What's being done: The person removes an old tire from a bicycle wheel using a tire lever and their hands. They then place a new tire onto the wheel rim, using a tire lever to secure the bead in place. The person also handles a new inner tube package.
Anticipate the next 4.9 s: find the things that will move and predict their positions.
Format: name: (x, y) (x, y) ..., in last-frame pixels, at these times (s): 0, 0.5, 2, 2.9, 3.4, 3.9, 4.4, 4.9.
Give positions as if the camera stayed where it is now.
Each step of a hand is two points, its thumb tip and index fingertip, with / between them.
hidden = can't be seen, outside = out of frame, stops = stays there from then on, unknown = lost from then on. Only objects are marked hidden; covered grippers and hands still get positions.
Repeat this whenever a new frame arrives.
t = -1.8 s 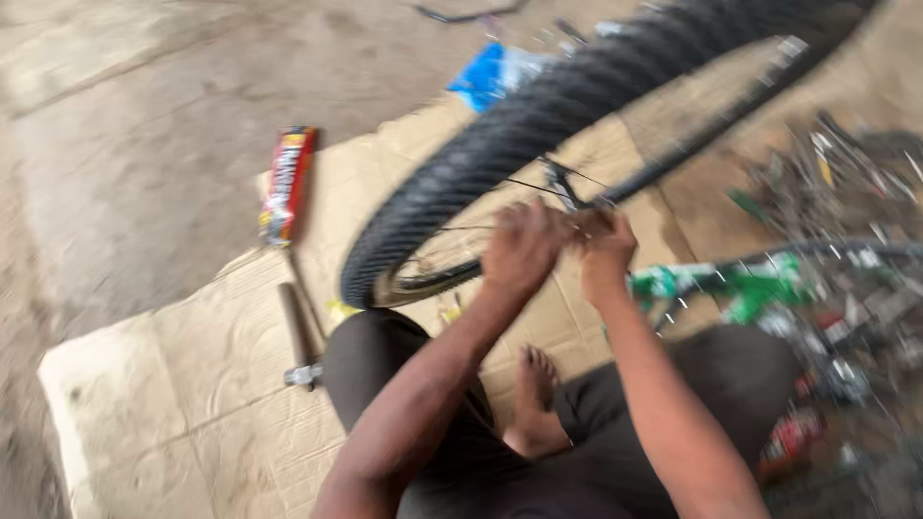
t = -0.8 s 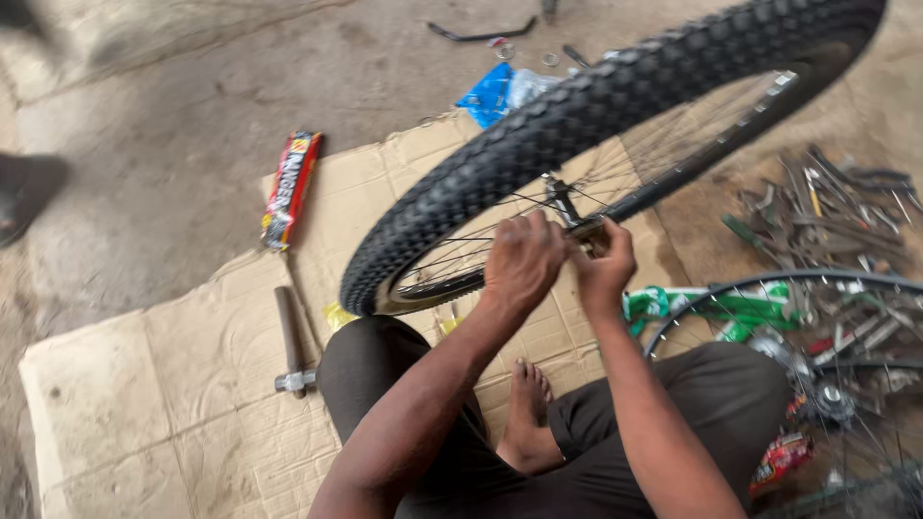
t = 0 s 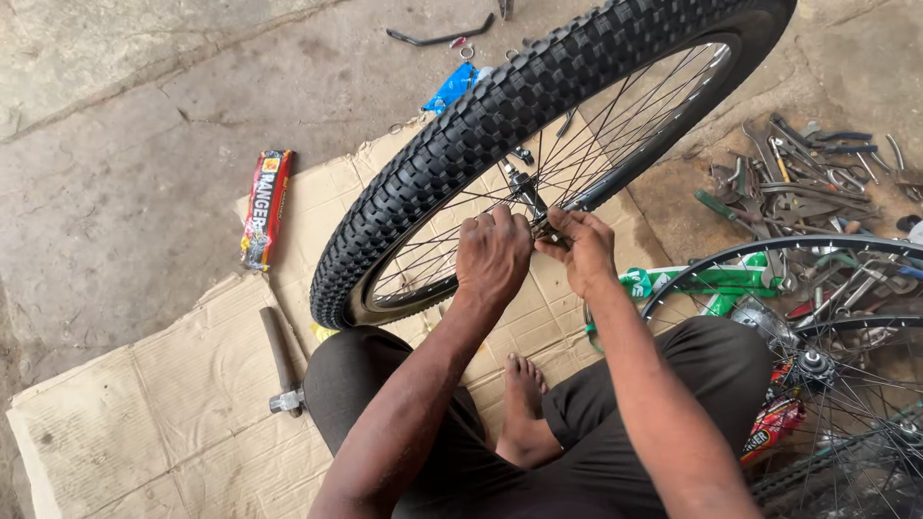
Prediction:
bicycle wheel with knobby tire: (541, 161) (514, 172) (721, 163) hidden hidden outside stops
black spoked wheel rim: (808, 363) (808, 363) (808, 363) (808, 363) (808, 363) (808, 363) (808, 363) (866, 371)
left hand: (515, 238)/(509, 239) (508, 236)/(502, 229) (524, 229)/(489, 175) (649, 236)/(644, 212) (521, 279)/(507, 265) (585, 265)/(573, 247) (573, 237)/(561, 224) (574, 270)/(563, 261)
right hand: (549, 216)/(555, 217) (528, 219)/(552, 205) outside/(897, 60) unknown

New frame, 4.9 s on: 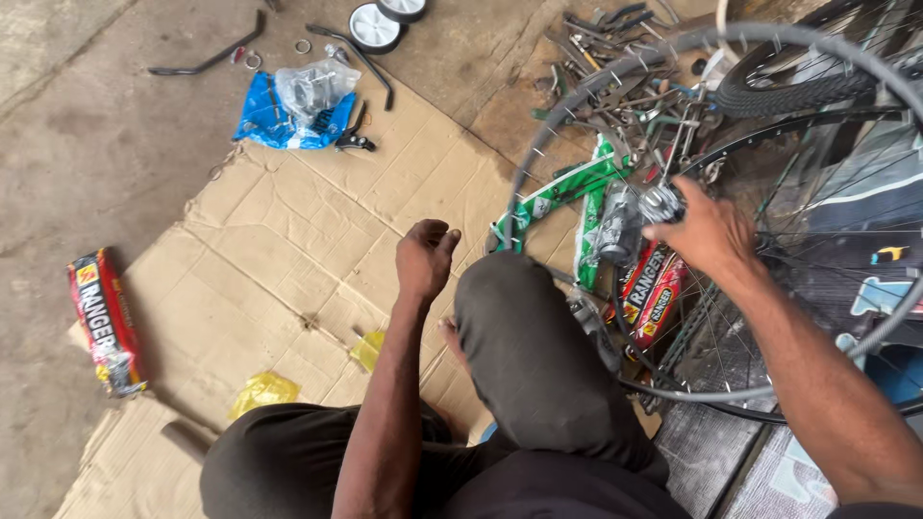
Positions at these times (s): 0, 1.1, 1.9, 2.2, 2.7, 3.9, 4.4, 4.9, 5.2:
black spoked wheel rim: (707, 209) (364, 257) (361, 270) stops
black knobby bicycle tire: hidden outside outside outside outside hidden (331, 240) (376, 263) (378, 268)
left hand: (456, 234)/(443, 229) (340, 305)/(317, 302) outside outside outside unknown
right hand: (648, 235)/(681, 179) (381, 277)/(359, 249) (298, 198)/(282, 184) (330, 223)/(311, 210) (346, 220)/(329, 202) (360, 200)/(345, 175) (490, 50)/(492, 45) (422, 134)/(427, 108) (402, 235)/(411, 230)

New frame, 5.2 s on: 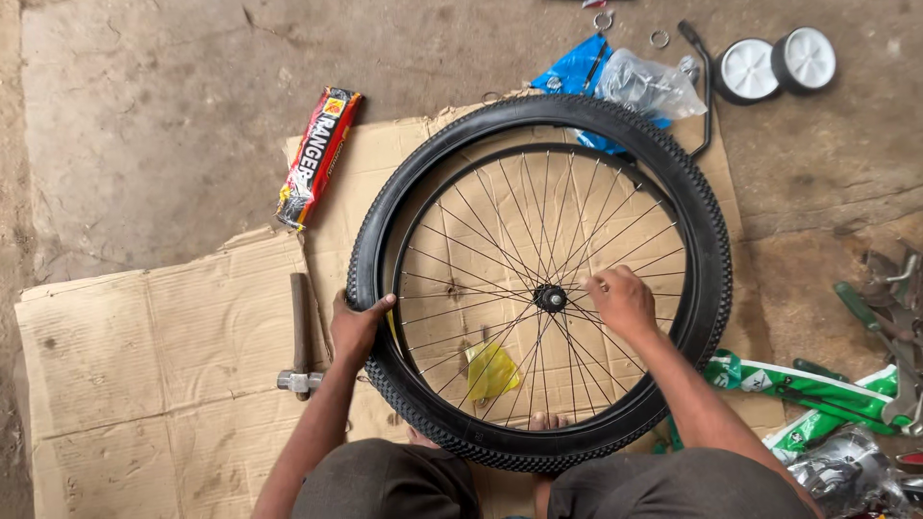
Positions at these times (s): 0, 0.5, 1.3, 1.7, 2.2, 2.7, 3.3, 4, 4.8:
black spoked wheel rim: (548, 297) (549, 288) (540, 249) stops
black knobby bicycle tire: (539, 284) (541, 283) (541, 257) (538, 248) (536, 252) (536, 254) (537, 255) (547, 245) (550, 241)
left hand: (393, 300)/(343, 293) (395, 298)/(330, 278) (396, 267)/(330, 246) (385, 275)/(328, 243) (384, 268)/(327, 238) (398, 290)/(341, 268) (388, 289)/(356, 269) (397, 300)/(348, 273) (405, 332)/(360, 310)
right hand: (590, 279)/(600, 279) (565, 273)/(575, 284) (677, 204)/(731, 160) (697, 210)/(756, 174) (694, 212)/(741, 186) (687, 288)/(742, 283) (689, 198)/(737, 165) (692, 252)/(747, 238) (685, 303)/(740, 298)

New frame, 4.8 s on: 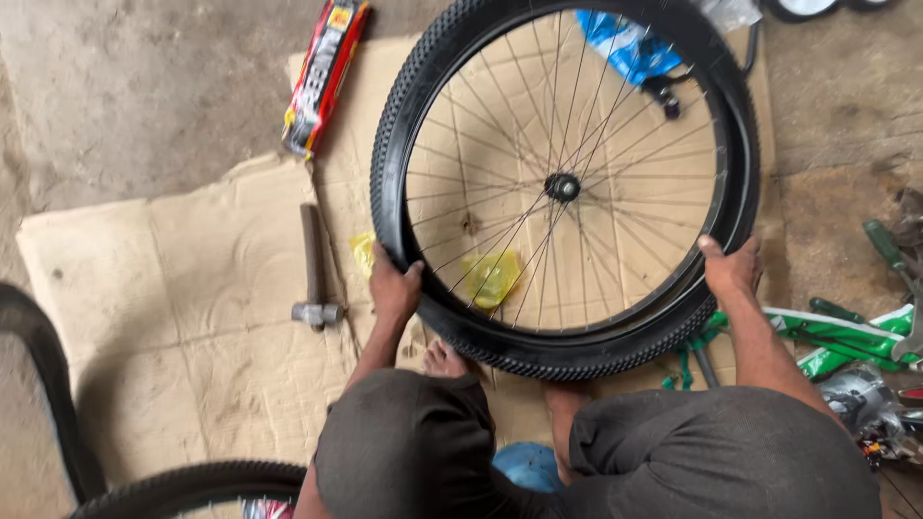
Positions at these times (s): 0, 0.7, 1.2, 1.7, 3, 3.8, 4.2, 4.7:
black spoked wheel rim: (561, 187) (557, 186) (557, 188) (557, 183) (555, 161) stops
black knobby bicycle tire: (565, 176) (562, 176) (571, 182) (572, 180) (556, 134) (561, 149) stops
left hand: (417, 266)/(371, 244) (409, 243)/(361, 220) (425, 274)/(375, 263) (420, 280)/(372, 267) (389, 175)/(350, 152) (396, 204)/(349, 186) (399, 209)/(354, 187) (409, 238)/(359, 209)
right hand: (701, 241)/(758, 236) (665, 299)/(703, 321) (569, 236)/(583, 234) (562, 208)/(563, 216) (727, 140)/(786, 116) (723, 167)/(784, 140) (721, 176)/(781, 152) (710, 192)/(773, 174)

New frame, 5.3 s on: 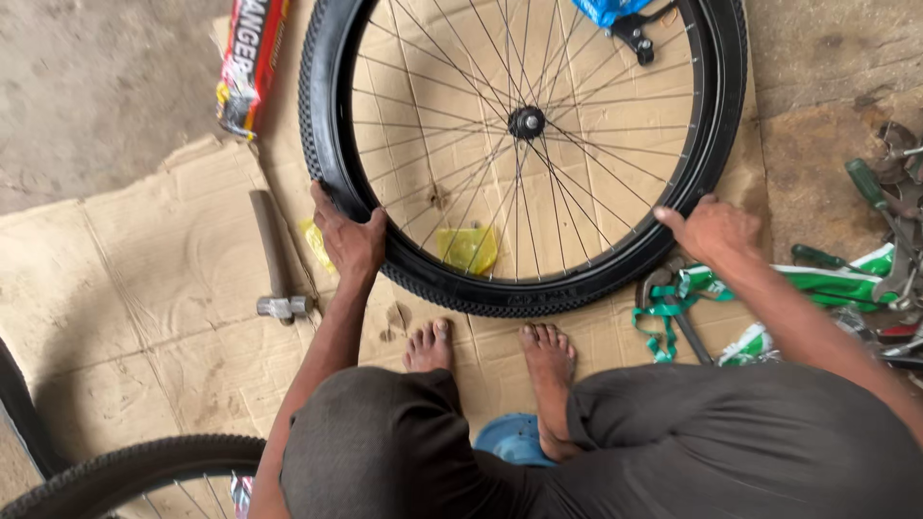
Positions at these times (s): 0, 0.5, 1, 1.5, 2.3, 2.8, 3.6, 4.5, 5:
black knobby bicycle tire: (525, 118) (522, 120) (519, 116) (521, 117) (516, 115) (511, 113) (514, 107) (502, 111) (498, 118)
left hand: (380, 211)/(306, 181) (384, 208)/(308, 173) (382, 206)/(305, 168) (383, 208)/(307, 169) (381, 202)/(307, 163) (385, 197)/(311, 156) (378, 185)/(312, 140) (365, 183)/(307, 138) (363, 173)/(303, 127)
right hand: (658, 216)/(706, 204) (478, 375)/(463, 347) (477, 334)/(468, 303) (469, 327)/(481, 307) (481, 353)/(486, 321) (484, 356)/(486, 324) (482, 356)/(486, 334) (668, 269)/(674, 264) (676, 295)/(663, 275)

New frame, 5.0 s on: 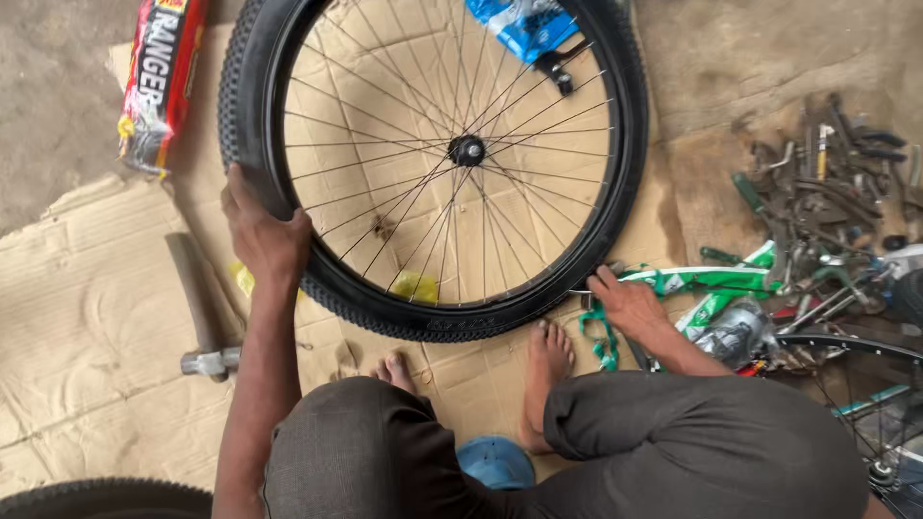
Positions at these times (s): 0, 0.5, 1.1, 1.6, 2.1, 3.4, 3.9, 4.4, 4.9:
black knobby bicycle tire: (436, 147) (449, 138) (466, 137) (466, 137) (466, 137) (466, 137) (475, 143) (477, 146) (470, 139)
metal tire lever: (583, 293) (569, 257) (548, 201) (579, 189) (545, 201) (385, 242) (371, 260) (346, 275) (343, 276)
green and white plastic wrapper: (692, 293) (689, 317) (712, 297) stops
left hand: (298, 208)/(228, 163) (313, 210)/(241, 167) (175, 319)/(95, 290) unknown
right hand: (611, 301)/(598, 284) (641, 312)/(631, 299) (561, 201)/(547, 193) (600, 192)/(583, 182) (565, 210)/(560, 198) (396, 248)/(387, 249) (383, 259)/(373, 262) (350, 288)/(351, 296) (337, 282)/(335, 294)

